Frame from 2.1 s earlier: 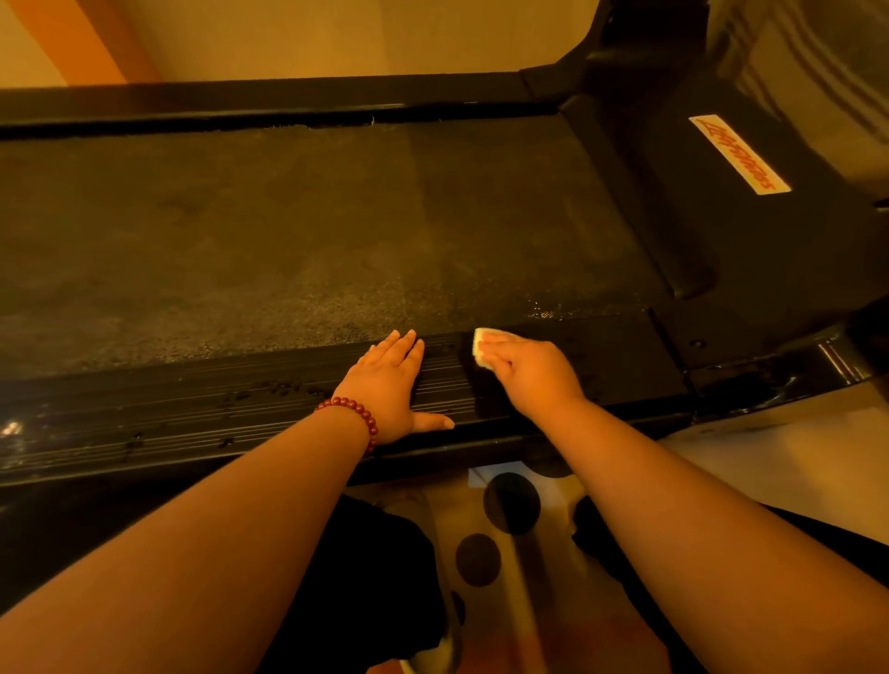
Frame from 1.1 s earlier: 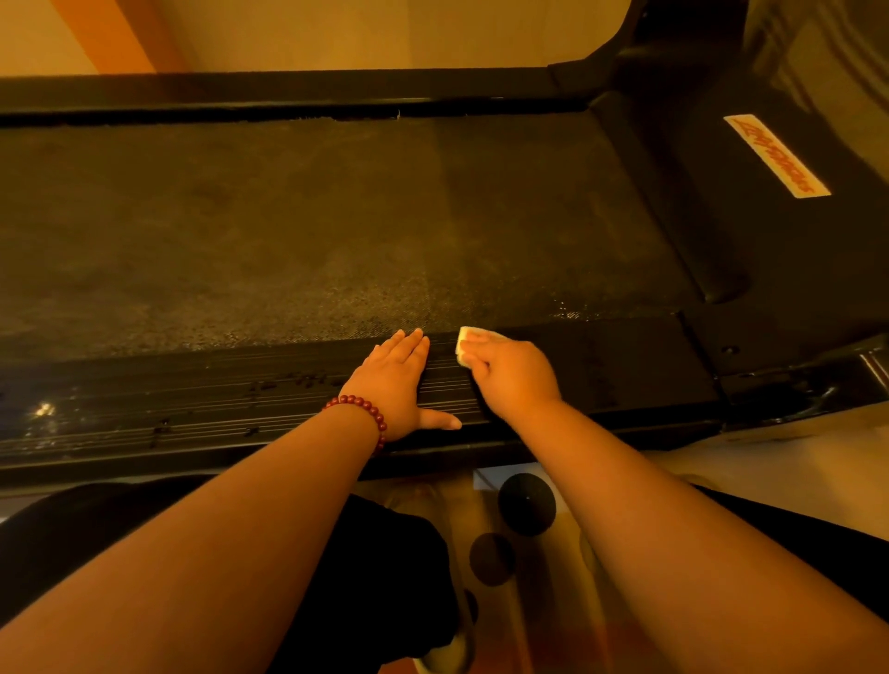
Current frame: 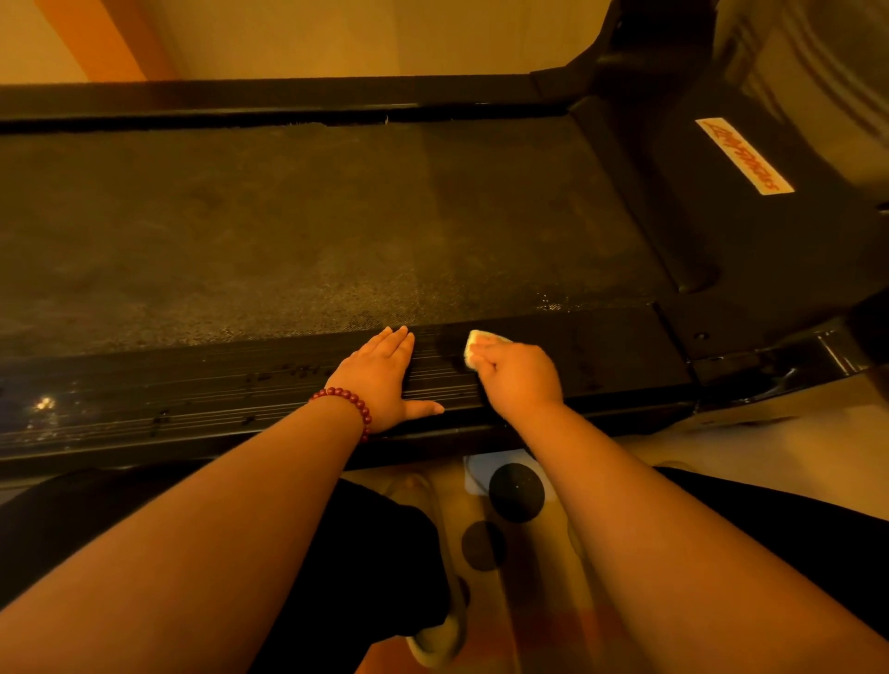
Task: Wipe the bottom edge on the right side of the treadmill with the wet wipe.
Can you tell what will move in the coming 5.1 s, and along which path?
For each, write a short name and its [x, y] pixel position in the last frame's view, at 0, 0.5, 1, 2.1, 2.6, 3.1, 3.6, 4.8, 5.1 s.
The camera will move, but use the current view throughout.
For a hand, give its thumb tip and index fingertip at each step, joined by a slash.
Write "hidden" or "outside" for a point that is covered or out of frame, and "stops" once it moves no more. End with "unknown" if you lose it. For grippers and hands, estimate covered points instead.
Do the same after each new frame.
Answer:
white folded wet wipe: [478, 345] [463, 369] [500, 361] [463, 393] [485, 371] [468, 363] [431, 368] [425, 347] [443, 331]
left hand: [445, 405]/[414, 326] [440, 407]/[408, 329] [439, 408]/[408, 331] [415, 411]/[383, 341] [413, 409]/[383, 340] [411, 408]/[383, 340] [396, 409]/[374, 334] [388, 412]/[367, 332] [388, 413]/[368, 334]
right hand: [483, 356]/[477, 348] [469, 376]/[457, 363] [505, 372]/[495, 358] [470, 406]/[457, 385] [492, 389]/[482, 369] [472, 380]/[461, 354] [435, 382]/[422, 361] [417, 360]/[417, 339] [438, 343]/[439, 329]

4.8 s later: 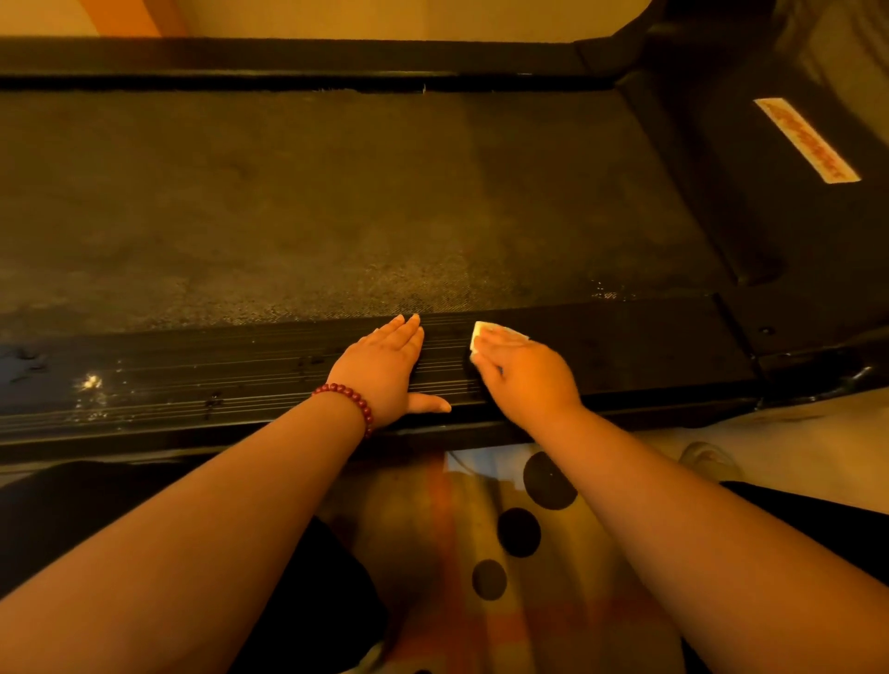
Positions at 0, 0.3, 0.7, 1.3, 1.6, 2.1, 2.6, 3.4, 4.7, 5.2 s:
white folded wet wipe: [488, 335] [504, 318] [496, 315] [487, 322] [468, 331] [491, 323] [451, 320] [451, 353] [466, 390] [497, 382]
left hand: [452, 402]/[426, 317] [453, 403]/[426, 319] [453, 403]/[426, 317] [453, 402]/[428, 317] [452, 401]/[426, 317] [423, 406]/[393, 323] [422, 405]/[392, 326] [421, 405]/[392, 331] [401, 411]/[384, 345] [383, 411]/[360, 345]
right hand: [481, 349]/[477, 325] [501, 330]/[498, 315] [486, 323]/[486, 312] [485, 332]/[481, 314] [461, 354]/[460, 319] [479, 339]/[487, 316] [431, 340]/[447, 310] [444, 377]/[445, 340] [450, 429]/[460, 372] [464, 413]/[493, 362]

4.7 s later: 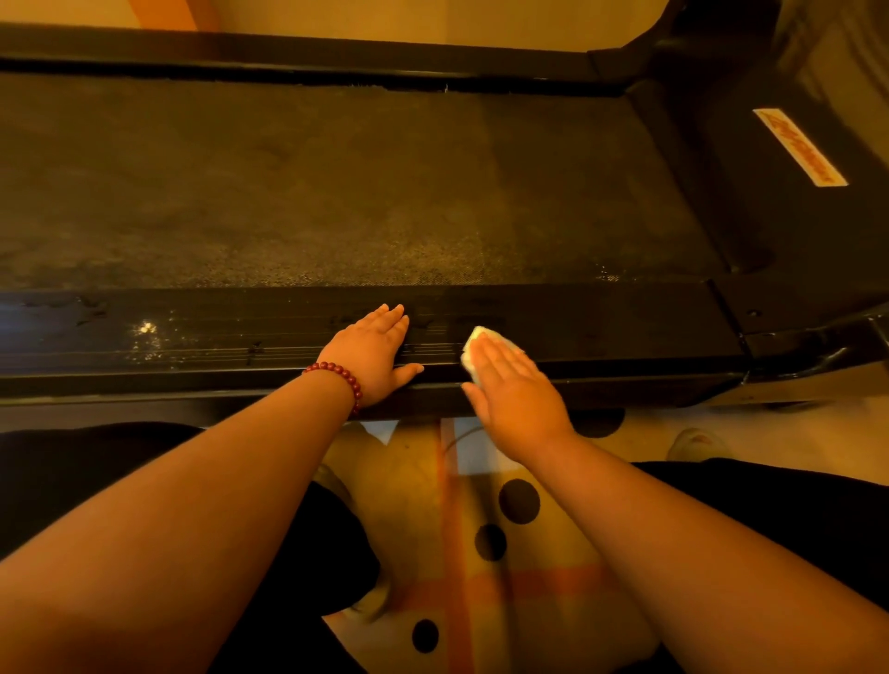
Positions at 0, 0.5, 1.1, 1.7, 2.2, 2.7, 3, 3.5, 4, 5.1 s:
white folded wet wipe: [481, 346] [509, 341] [445, 348] [469, 329] [435, 332] [457, 316] [422, 317] [448, 301] [455, 287] [441, 288]
left hand: [423, 362]/[409, 307] [407, 362]/[387, 305] [403, 361]/[380, 303] [404, 361]/[380, 301] [405, 362]/[379, 294] [404, 363]/[380, 294] [404, 362]/[381, 292] [404, 363]/[382, 290] [405, 362]/[383, 290] [373, 363]/[358, 289]
right hand: [466, 379]/[476, 331] [478, 366]/[506, 325] [428, 384]/[437, 335] [436, 357]/[459, 315] [414, 368]/[426, 321] [443, 343]/[452, 302] [409, 348]/[414, 304] [436, 328]/[445, 288] [436, 308]/[453, 273] [422, 299]/[434, 276]

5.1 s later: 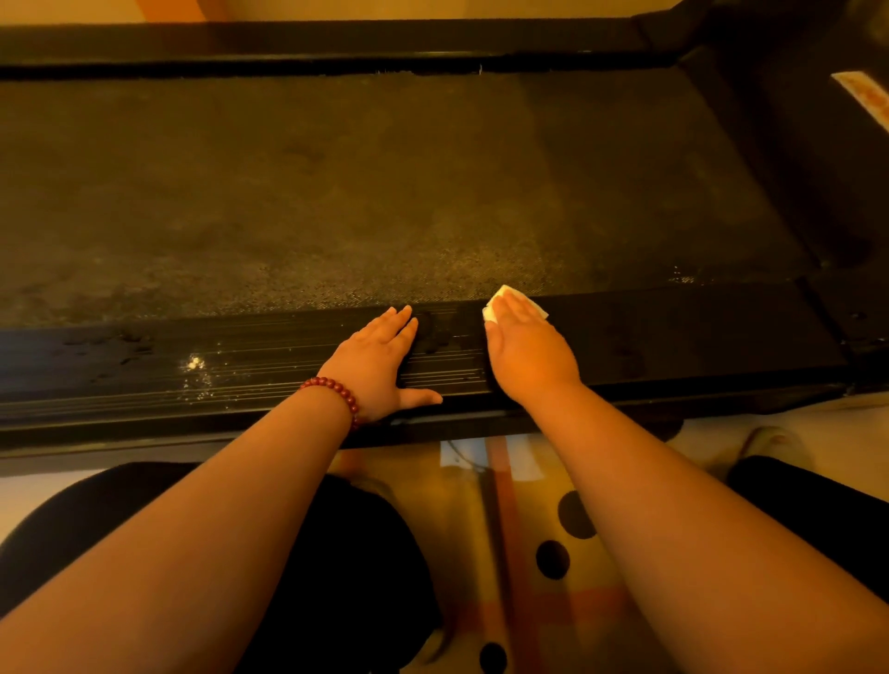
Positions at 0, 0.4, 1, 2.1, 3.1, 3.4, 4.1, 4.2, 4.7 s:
white folded wet wipe: [508, 304] [508, 303] [470, 327] [475, 353] [530, 355] [526, 362] [465, 378] [497, 361] [506, 358]
left hand: [444, 395]/[418, 309] [445, 395]/[419, 309] [447, 395]/[422, 308] [444, 395]/[419, 319] [437, 397]/[418, 325] [431, 398]/[413, 327] [412, 399]/[390, 329] [403, 397]/[382, 328] [392, 401]/[375, 335]
right hand: [490, 319]/[497, 290] [495, 326]/[497, 297] [456, 353]/[459, 315] [456, 389]/[464, 338] [500, 380]/[520, 338] [501, 391]/[515, 348] [452, 417]/[455, 363] [477, 390]/[490, 344] [470, 384]/[494, 342]

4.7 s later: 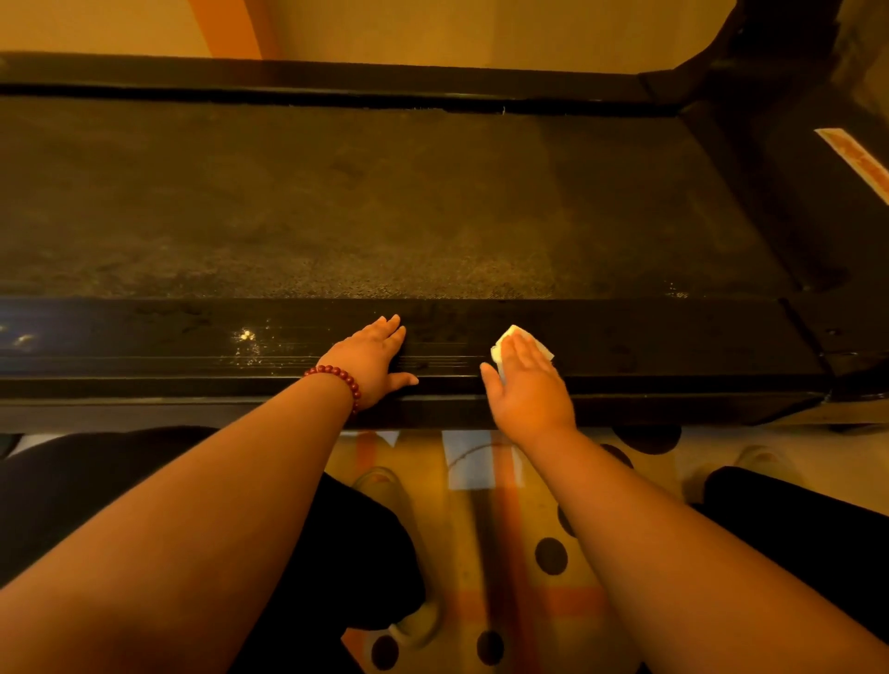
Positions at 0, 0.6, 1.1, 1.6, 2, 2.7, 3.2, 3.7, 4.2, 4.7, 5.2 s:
white folded wet wipe: [517, 345] [463, 357] [488, 329] [473, 325] [461, 326] [479, 310] [447, 324] [482, 302] [482, 309] [454, 301] [422, 308]
left hand: [417, 374]/[404, 319] [417, 374]/[404, 318] [417, 375]/[401, 310] [418, 377]/[401, 306] [418, 376]/[401, 305] [418, 376]/[402, 304] [417, 375]/[401, 304] [418, 376]/[398, 302] [417, 376]/[399, 301] [416, 373]/[397, 296] [401, 373]/[387, 298]
right hand: [485, 363]/[507, 332] [452, 384]/[455, 342] [463, 354]/[482, 318] [444, 351]/[465, 314] [433, 356]/[453, 316] [445, 330]/[469, 299] [434, 347]/[442, 313] [465, 314]/[475, 295] [459, 319]/[474, 300] [433, 311]/[443, 294] [414, 319]/[414, 298]

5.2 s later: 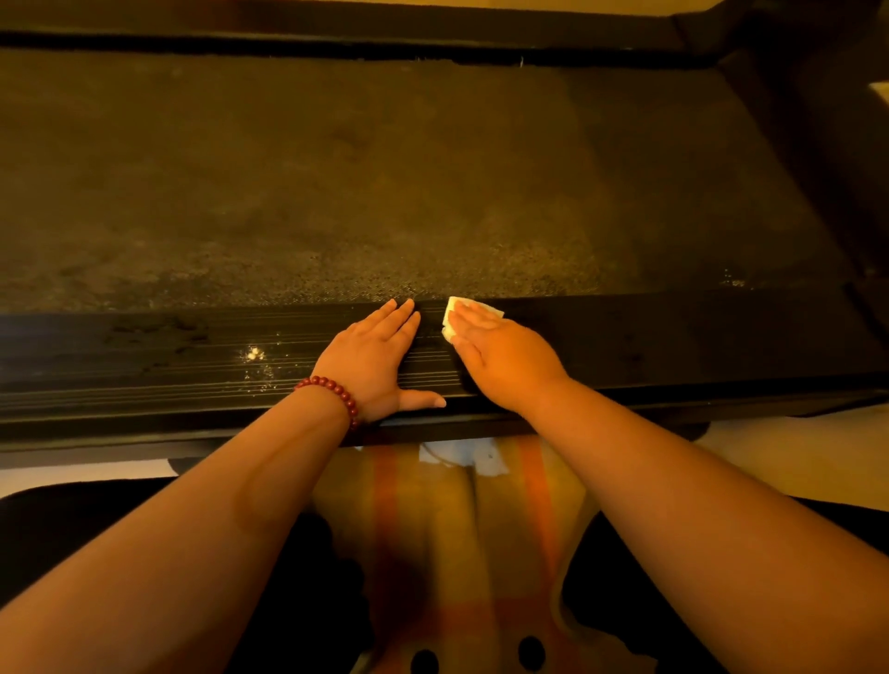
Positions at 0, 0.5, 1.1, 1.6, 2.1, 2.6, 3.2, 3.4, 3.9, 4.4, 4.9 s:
white folded wet wipe: [464, 315] [505, 306] [466, 332] [521, 323] [505, 336] [468, 373] [515, 364] [489, 374] [516, 367] [466, 376] [446, 390]
left hand: [449, 398]/[421, 304] [449, 397]/[421, 303] [449, 399]/[422, 305] [449, 402]/[421, 307] [444, 400]/[419, 318] [431, 397]/[415, 324] [424, 397]/[411, 327] [424, 398]/[412, 327] [408, 400]/[400, 335] [393, 395]/[379, 333] [389, 399]/[367, 328]
right hand: [458, 331]/[451, 302] [489, 319]/[492, 297] [460, 352]/[456, 318] [509, 343]/[509, 314] [486, 353]/[492, 319] [465, 397]/[458, 355] [481, 392]/[502, 347] [473, 408]/[482, 357] [478, 394]/[506, 346] [428, 418]/[455, 357] [428, 441]/[436, 366]

